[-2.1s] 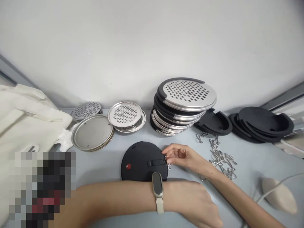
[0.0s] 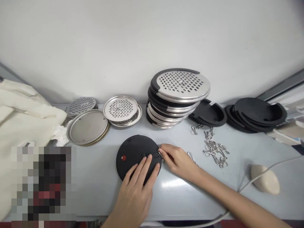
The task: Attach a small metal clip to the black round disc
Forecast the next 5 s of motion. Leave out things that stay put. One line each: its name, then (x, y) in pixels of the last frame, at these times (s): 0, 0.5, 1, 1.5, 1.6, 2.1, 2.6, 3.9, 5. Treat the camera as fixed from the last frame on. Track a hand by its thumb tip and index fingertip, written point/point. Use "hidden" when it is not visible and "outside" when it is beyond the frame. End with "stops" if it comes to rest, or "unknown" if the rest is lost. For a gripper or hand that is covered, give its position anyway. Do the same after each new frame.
left hand: (149, 183)/(160, 166) (147, 182)/(159, 165) (149, 181)/(160, 165) (147, 179)/(149, 159) (144, 177)/(140, 155) (146, 177)/(138, 153) (149, 177)/(148, 158) unknown

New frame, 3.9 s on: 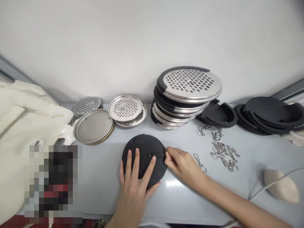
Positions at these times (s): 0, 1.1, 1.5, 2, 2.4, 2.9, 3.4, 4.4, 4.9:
small metal clip: (166, 152) (166, 152) (164, 150) (165, 151) (165, 150) (164, 148) stops
right hand: (167, 154)/(172, 163) (167, 154)/(174, 162) (167, 151)/(171, 160) (167, 153)/(173, 162) (167, 152)/(170, 157) (166, 149)/(168, 156) (166, 150)/(168, 157) (163, 147)/(164, 154) (165, 148)/(167, 156)

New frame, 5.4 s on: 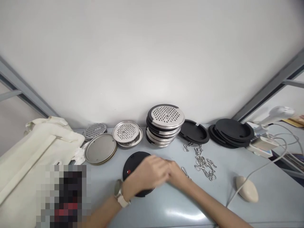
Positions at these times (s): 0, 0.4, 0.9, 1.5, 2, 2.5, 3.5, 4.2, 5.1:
left hand: (169, 173)/(165, 176) (150, 155)/(151, 157) (146, 152)/(146, 156) (146, 152)/(147, 155) (146, 152)/(146, 156) (146, 153)/(146, 156) (152, 165)/(151, 161) stops

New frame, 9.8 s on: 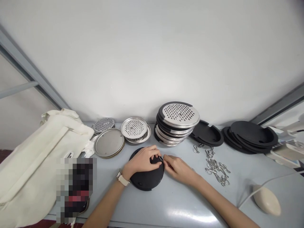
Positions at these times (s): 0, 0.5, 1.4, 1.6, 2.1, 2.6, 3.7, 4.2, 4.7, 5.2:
left hand: (160, 163)/(160, 160) (160, 163)/(160, 159) (160, 163)/(161, 160) (160, 163)/(161, 160) (160, 163)/(161, 160) (160, 164)/(161, 160) (160, 158)/(160, 160) (158, 156)/(158, 159) (161, 164)/(161, 158) (161, 163)/(162, 158)

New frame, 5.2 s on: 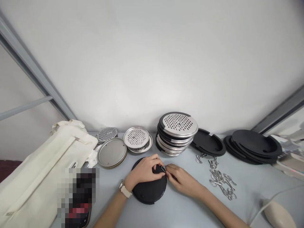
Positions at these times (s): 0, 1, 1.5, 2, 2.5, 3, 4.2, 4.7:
black round disc: (149, 181) (149, 187) stops
small metal clip: (164, 169) (165, 174) (166, 174) stops
left hand: (163, 174)/(164, 169) (166, 181)/(165, 176) stops

